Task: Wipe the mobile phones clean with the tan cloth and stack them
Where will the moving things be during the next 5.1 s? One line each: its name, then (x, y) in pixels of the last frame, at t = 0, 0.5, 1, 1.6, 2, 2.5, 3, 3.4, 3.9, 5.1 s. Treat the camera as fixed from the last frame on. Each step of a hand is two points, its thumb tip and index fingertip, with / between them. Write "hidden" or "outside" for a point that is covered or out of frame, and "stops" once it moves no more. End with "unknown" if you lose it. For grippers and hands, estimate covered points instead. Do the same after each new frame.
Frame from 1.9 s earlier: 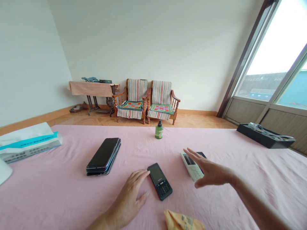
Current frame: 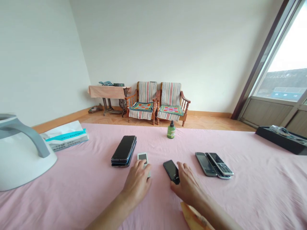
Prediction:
black keypad phone: (173, 172) (146, 156) (138, 155) (140, 153) (140, 150) (139, 156) stops
white keypad phone: (143, 162) (138, 168) stops
silver and black keypad phone: (221, 164) (221, 164) (221, 164) (218, 161) (218, 161) (199, 161) (196, 161) (194, 160) (201, 156) (196, 161)
gray touchscreen phone: (206, 164) (206, 164) (206, 164) (206, 164) (206, 162) (186, 162) (184, 162) (184, 162) (182, 159) (181, 163)
blue keypad phone: (223, 176) (223, 176) (223, 176) (223, 176) (217, 158) (203, 167) (207, 172) (206, 171) (212, 155) (148, 152)
left hand: (147, 177)/(154, 171) (131, 156)/(134, 147) (132, 155)/(135, 148) (141, 167)/(150, 163) (145, 164)/(150, 155) (168, 181)/(171, 167) (183, 169)/(181, 159) (183, 169)/(181, 160) (188, 163)/(185, 160) (141, 150)/(139, 139)
right hand: (175, 181)/(175, 169) (147, 164)/(152, 154) (139, 158)/(145, 154) (212, 166)/(222, 157) (217, 165)/(224, 159) (199, 166)/(200, 159) (194, 161)/(197, 167) (191, 160)/(193, 160) (197, 156)/(192, 160) (189, 166)/(189, 163)

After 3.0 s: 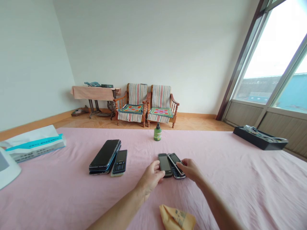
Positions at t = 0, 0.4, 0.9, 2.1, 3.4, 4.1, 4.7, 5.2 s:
gray touchscreen phone: (165, 165) (164, 165) (163, 162) (164, 166) (164, 166) (162, 163) (123, 153) (120, 156)
blue keypad phone: (177, 174) (175, 174) (172, 159) (124, 158) (122, 164) stops
left hand: (165, 172)/(164, 162) (164, 173)/(164, 163) (169, 166)/(168, 163) (123, 155)/(122, 144) (149, 169)/(149, 159) (164, 161)/(164, 162) (124, 155)/(122, 151) (121, 167)/(122, 156)
right hand: (177, 163)/(180, 169) (174, 162)/(176, 162) (177, 158)/(174, 162) (171, 169)/(172, 166) (174, 166)/(175, 165) (171, 162)/(169, 164) (172, 166)/(172, 168) (172, 166)/(172, 168)

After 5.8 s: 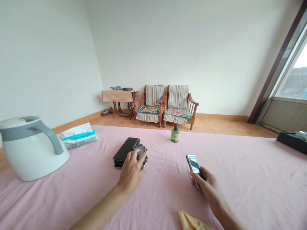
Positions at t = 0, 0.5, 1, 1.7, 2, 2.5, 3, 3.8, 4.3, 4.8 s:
silver and black keypad phone: (195, 169) (190, 165) (144, 149) (138, 153) (138, 153) (138, 153) (139, 152) (139, 151) (145, 152) (155, 159)
tan cloth: (194, 222) (194, 222) (194, 222) (194, 222) (194, 222) (196, 226) (189, 189) (182, 187) stops
left hand: (145, 165)/(148, 154) (140, 163)/(141, 157) (136, 163)/(134, 150) (134, 163)/(135, 152) (134, 164)/(135, 151) (135, 162)/(135, 150) (141, 158)/(136, 145) (141, 157)/(136, 147) (146, 158)/(144, 145) (157, 171)/(156, 155)
right hand: (191, 172)/(191, 173) (184, 168)/(185, 167) (141, 147)/(139, 150) (139, 160)/(137, 157) (151, 164)/(149, 162) outside/(181, 216) (189, 184)/(188, 191) (185, 194)/(179, 185) stops

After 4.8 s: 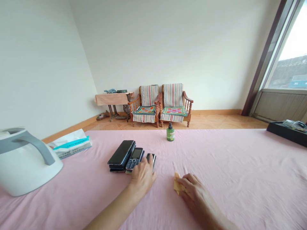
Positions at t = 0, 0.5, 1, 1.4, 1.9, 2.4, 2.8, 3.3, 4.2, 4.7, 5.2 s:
silver and black keypad phone: (151, 160) (147, 158) (143, 163) stops
tan cloth: (179, 185) (180, 184) (186, 178) (186, 177) (190, 171) (188, 175) (171, 194) (168, 194) (161, 191) stops
green spray bottle: (170, 134) (170, 134) (170, 134) (170, 130) (174, 148) (173, 166) (173, 166) (173, 166) (173, 166) (172, 167) (177, 174)
left hand: (153, 172)/(152, 156) (150, 171)/(156, 166) (171, 145)/(169, 141) (171, 132)/(168, 130) (179, 154)/(175, 148) (166, 179)/(163, 167) (163, 187)/(168, 183) (163, 185)/(156, 191) (160, 178)/(158, 182) stops
right hand: (182, 190)/(175, 184) (183, 189)/(178, 188) (191, 181)/(187, 184) (189, 178)/(187, 181) (194, 176)/(190, 177) (191, 179)/(189, 181) (170, 189)/(168, 189) (166, 186)/(166, 191) (175, 178)/(175, 187) (172, 165)/(176, 147) (179, 165)/(184, 147)

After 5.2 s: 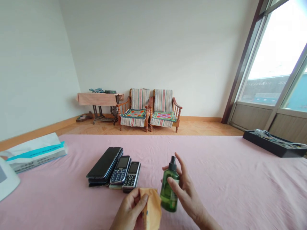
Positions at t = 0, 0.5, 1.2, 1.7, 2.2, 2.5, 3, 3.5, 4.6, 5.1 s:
tan cloth: (152, 208) (152, 207) (153, 206) (155, 204) (157, 202) (154, 199) (148, 191) (149, 191) (146, 187) (149, 187)
green spray bottle: (170, 187) (180, 194) (174, 182) (171, 179) (171, 178) (174, 189) (167, 193) (167, 194) (169, 191) (167, 193)
right hand: (173, 176)/(177, 156) (181, 175)/(177, 158) (169, 180)/(177, 160) (168, 183)/(172, 161) (169, 183)/(171, 163) (169, 186)/(173, 166) (166, 196)/(160, 174) (168, 199)/(159, 175) (166, 194)/(163, 173) (165, 197)/(161, 175)

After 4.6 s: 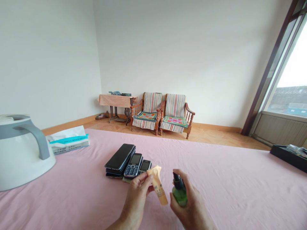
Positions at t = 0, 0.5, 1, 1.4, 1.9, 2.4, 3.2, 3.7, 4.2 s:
tan cloth: (158, 183) (160, 183) (160, 185) (161, 185) (161, 186) (159, 185) (162, 192) (163, 195) (168, 204)
green spray bottle: (180, 192) (178, 194) (177, 195) (176, 198) (177, 197) (183, 193) (184, 148) stops
left hand: (156, 175)/(158, 172) (157, 176)/(161, 173) (158, 177)/(162, 175) (159, 177)/(163, 175) (159, 178)/(163, 175) (156, 176)/(159, 173) (159, 184)/(161, 182) (160, 184)/(160, 185) (164, 186)/(163, 187)
right hand: (177, 195)/(175, 173) (176, 198)/(173, 174) (176, 198)/(171, 174) (175, 199)/(170, 177) (175, 199)/(170, 178) (176, 190)/(182, 168) (179, 144)/(191, 136) (184, 148)/(189, 140) (175, 185)/(168, 185)

